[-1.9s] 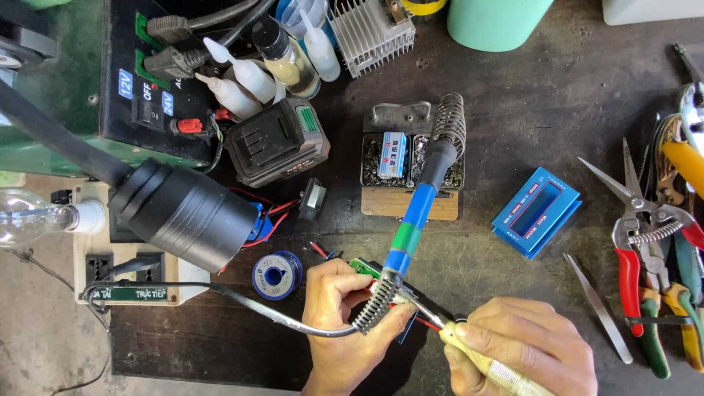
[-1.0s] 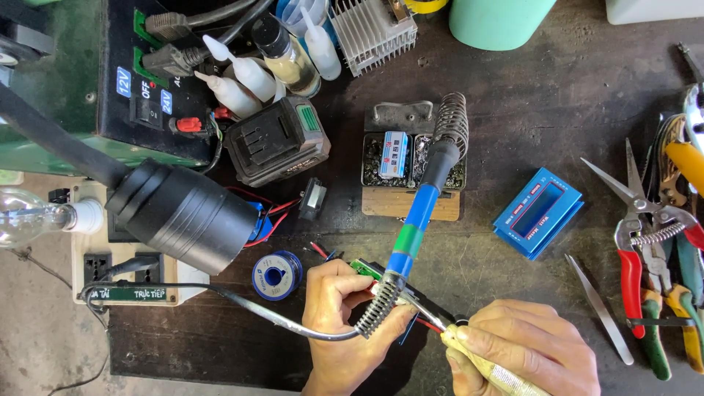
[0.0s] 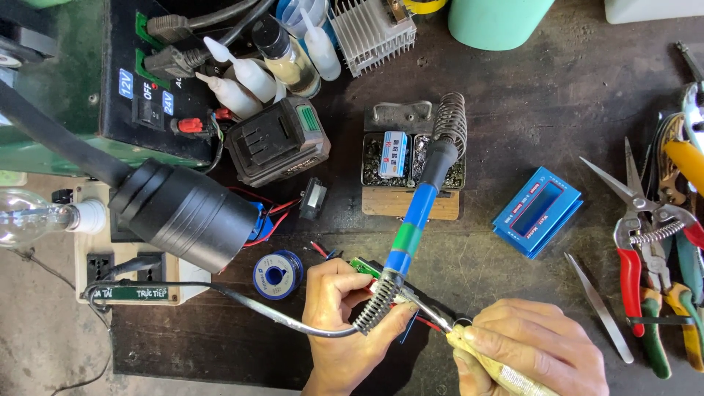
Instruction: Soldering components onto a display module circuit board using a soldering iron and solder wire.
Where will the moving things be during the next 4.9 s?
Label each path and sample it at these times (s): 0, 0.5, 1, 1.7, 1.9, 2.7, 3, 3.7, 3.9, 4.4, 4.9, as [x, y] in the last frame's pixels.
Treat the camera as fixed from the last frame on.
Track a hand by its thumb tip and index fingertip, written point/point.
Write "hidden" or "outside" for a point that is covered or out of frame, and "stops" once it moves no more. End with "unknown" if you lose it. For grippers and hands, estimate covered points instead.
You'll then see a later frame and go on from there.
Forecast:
right hand: [452, 347]/[471, 332] [457, 330]/[471, 323] [452, 331]/[467, 322] [465, 337]/[484, 333] [458, 336]/[477, 329] [446, 343]/[461, 324] [443, 339]/[457, 325] stops

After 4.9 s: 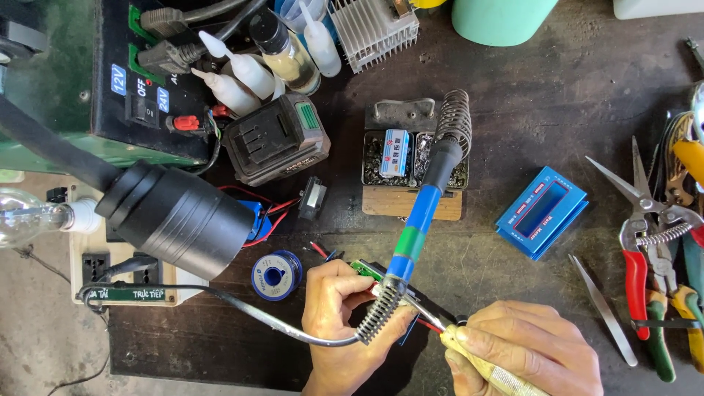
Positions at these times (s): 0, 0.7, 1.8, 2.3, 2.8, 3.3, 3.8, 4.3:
yellow-handled soldering iron: [482, 364] [500, 368] [493, 360] [499, 364] [492, 363] [484, 363] stops
right hand: [446, 340]/[462, 332] [468, 353]/[490, 340] [457, 335]/[471, 333] [469, 344]/[486, 332] [454, 341]/[475, 333] [450, 340]/[466, 334] [450, 341]/[466, 333] [445, 345]/[462, 335]

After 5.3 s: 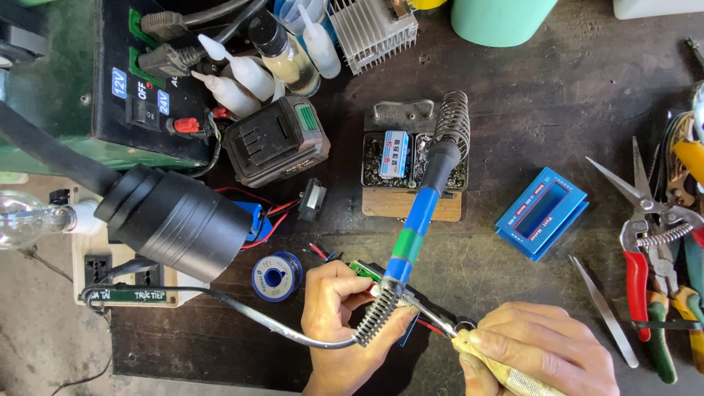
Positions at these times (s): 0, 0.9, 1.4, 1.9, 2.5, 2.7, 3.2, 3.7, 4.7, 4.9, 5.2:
yellow-handled soldering iron: [492, 365] [486, 367] [497, 368] [496, 366] [483, 365] [481, 364] [481, 365] [477, 365] [474, 369] [469, 369] [466, 368]
right hand: [457, 341]/[477, 335] [454, 342]/[469, 336] [464, 353]/[486, 340] [464, 341]/[483, 336] [447, 347]/[464, 334] [445, 346]/[463, 334] [443, 345]/[462, 335] [442, 345]/[459, 336] [440, 357]/[459, 340] [438, 357]/[454, 339] [437, 358]/[452, 340]

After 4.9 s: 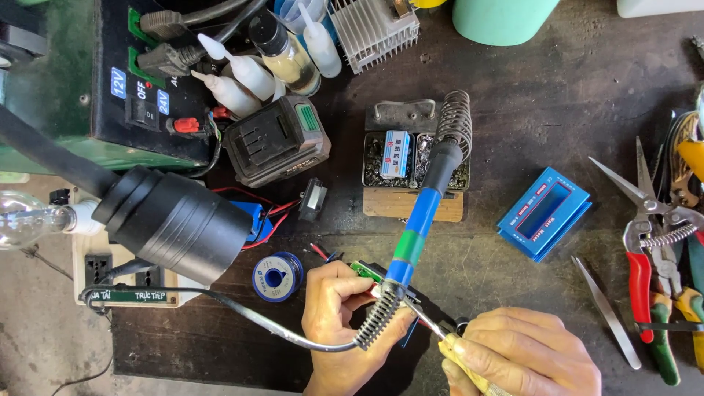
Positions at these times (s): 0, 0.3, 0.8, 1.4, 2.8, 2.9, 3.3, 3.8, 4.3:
yellow-handled soldering iron: [471, 371] [467, 370] [477, 373] [496, 365] [505, 368] [505, 368] [498, 365] [494, 365] [510, 370]
right hand: [439, 358]/[455, 341] [438, 359]/[454, 342] [446, 354]/[460, 346] [459, 341]/[480, 337] [472, 353]/[500, 343] [473, 356]/[498, 340] [464, 341]/[482, 334] [459, 337]/[476, 334] [476, 352]/[501, 345]

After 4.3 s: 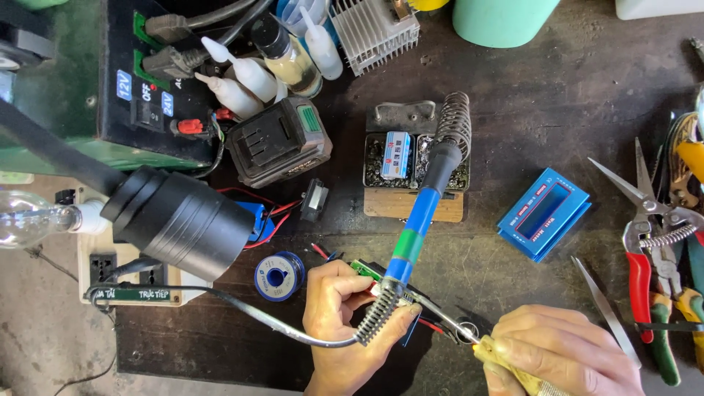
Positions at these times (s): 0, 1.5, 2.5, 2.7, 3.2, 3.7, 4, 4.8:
yellow-handled soldering iron: [509, 371] [525, 222] [544, 234] [555, 231] [550, 234] [549, 233] [550, 234] [593, 206]
right hand: [476, 352]/[501, 345] [476, 199]/[489, 192] [497, 209]/[506, 205] [508, 197]/[517, 198] [502, 203]/[512, 204] [499, 202]/[511, 204] [502, 201]/[511, 205] [561, 181]/[561, 188]

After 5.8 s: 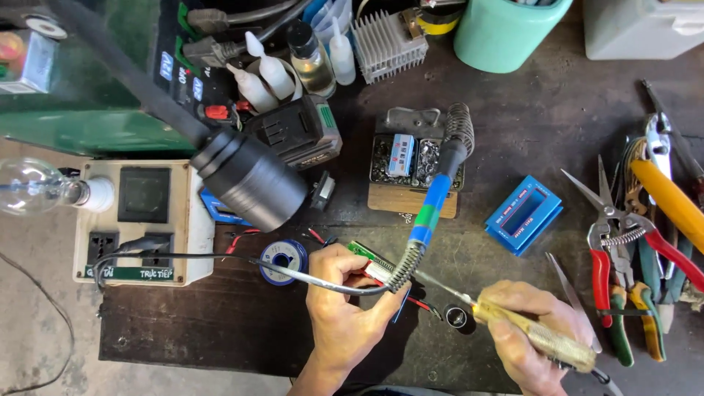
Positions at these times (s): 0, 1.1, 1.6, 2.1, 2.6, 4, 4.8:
yellow-handled soldering iron: [515, 327] [490, 324] [487, 323] [484, 325] [502, 335] [481, 337] [490, 325]
right hand: [501, 319]/[500, 294] [458, 315]/[467, 303] [456, 315]/[465, 303] [450, 316]/[462, 304] [465, 336]/[482, 311] [447, 319]/[460, 308] [456, 312]/[468, 298]

